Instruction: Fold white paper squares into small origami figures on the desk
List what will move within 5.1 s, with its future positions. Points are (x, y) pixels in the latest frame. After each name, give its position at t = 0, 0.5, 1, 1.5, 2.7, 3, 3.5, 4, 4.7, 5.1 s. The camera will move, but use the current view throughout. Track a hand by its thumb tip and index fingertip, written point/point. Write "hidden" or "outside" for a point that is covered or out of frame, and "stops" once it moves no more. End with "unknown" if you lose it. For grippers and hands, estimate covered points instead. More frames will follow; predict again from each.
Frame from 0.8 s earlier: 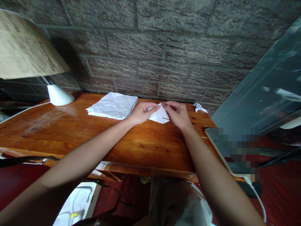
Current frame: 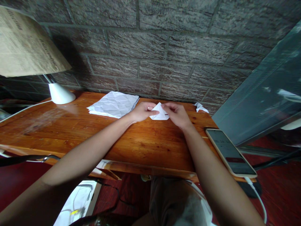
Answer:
folded white origami paper: (159, 112) (159, 111) (160, 108) (160, 108) (158, 112) (158, 111) (158, 112) (156, 115) (160, 108) (159, 105)
left hand: (162, 114)/(161, 112) (159, 116)/(159, 110) (161, 112)/(160, 110) (162, 109)/(161, 110) (160, 104)/(157, 111) (160, 106)/(159, 104) (161, 106)/(159, 105) (160, 108)/(159, 107) (161, 111)/(160, 110) (160, 108)/(159, 106)
right hand: (161, 105)/(159, 109) (159, 108)/(159, 109) (163, 109)/(162, 106) (162, 109)/(161, 106) (157, 112)/(159, 109) (157, 112)/(159, 108) (156, 112)/(159, 109) (156, 114)/(158, 113) (160, 105)/(160, 107) (159, 107)/(159, 107)

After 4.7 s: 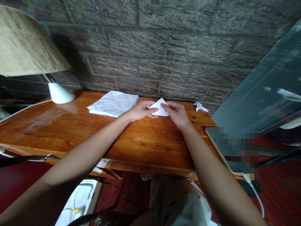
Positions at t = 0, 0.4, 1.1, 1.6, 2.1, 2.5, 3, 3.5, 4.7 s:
folded white origami paper: (160, 107) (159, 104) (159, 102) stops
left hand: (161, 110)/(160, 109) (160, 107)/(159, 106) (160, 105)/(159, 104) (160, 103)/(159, 101) stops

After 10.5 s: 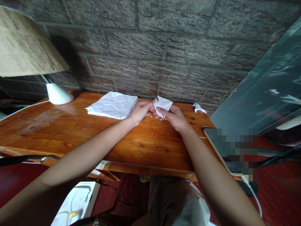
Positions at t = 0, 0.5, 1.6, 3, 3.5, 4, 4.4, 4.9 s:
left hand: (158, 102)/(156, 108) (160, 104)/(158, 105) (160, 109)/(160, 105) (160, 106)/(158, 107) (159, 106)/(156, 106) (159, 106)/(156, 107) (160, 107)/(158, 107) (161, 106)/(158, 107)

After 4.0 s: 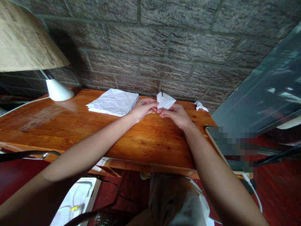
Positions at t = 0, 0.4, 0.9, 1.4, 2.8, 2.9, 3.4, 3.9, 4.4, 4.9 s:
left hand: (161, 104)/(158, 105) (162, 105)/(159, 105) (163, 103)/(160, 105) (163, 105)/(160, 106) (164, 104)/(162, 104) (164, 105)/(163, 103) (161, 103)/(161, 97) (161, 101)/(160, 97) (160, 99)/(158, 96) (159, 99)/(158, 97)
right hand: (158, 111)/(158, 109) (158, 110)/(158, 109) (157, 109)/(156, 110) (163, 102)/(163, 101) (163, 101)/(164, 100) (164, 101)/(164, 100) (164, 100)/(165, 99) (164, 100)/(165, 98) (163, 101)/(164, 99) (162, 101)/(164, 102)

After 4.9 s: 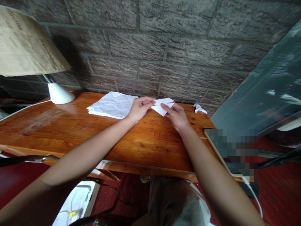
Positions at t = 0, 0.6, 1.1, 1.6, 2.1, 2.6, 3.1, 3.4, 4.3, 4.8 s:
left hand: (158, 102)/(156, 100) (157, 101)/(156, 102) (160, 103)/(158, 107) (161, 104)/(158, 106) (160, 100)/(154, 110) (160, 103)/(154, 111) (159, 100)/(157, 103) (158, 101)/(157, 100) (158, 104)/(156, 102) (159, 107)/(159, 104)
right hand: (161, 104)/(163, 104) (160, 104)/(162, 104) (160, 105)/(160, 105) (159, 105)/(159, 105) (162, 102)/(161, 108) (160, 104)/(159, 109) (159, 104)/(159, 112) (158, 106)/(158, 111) (162, 102)/(161, 103) (162, 101)/(164, 98)

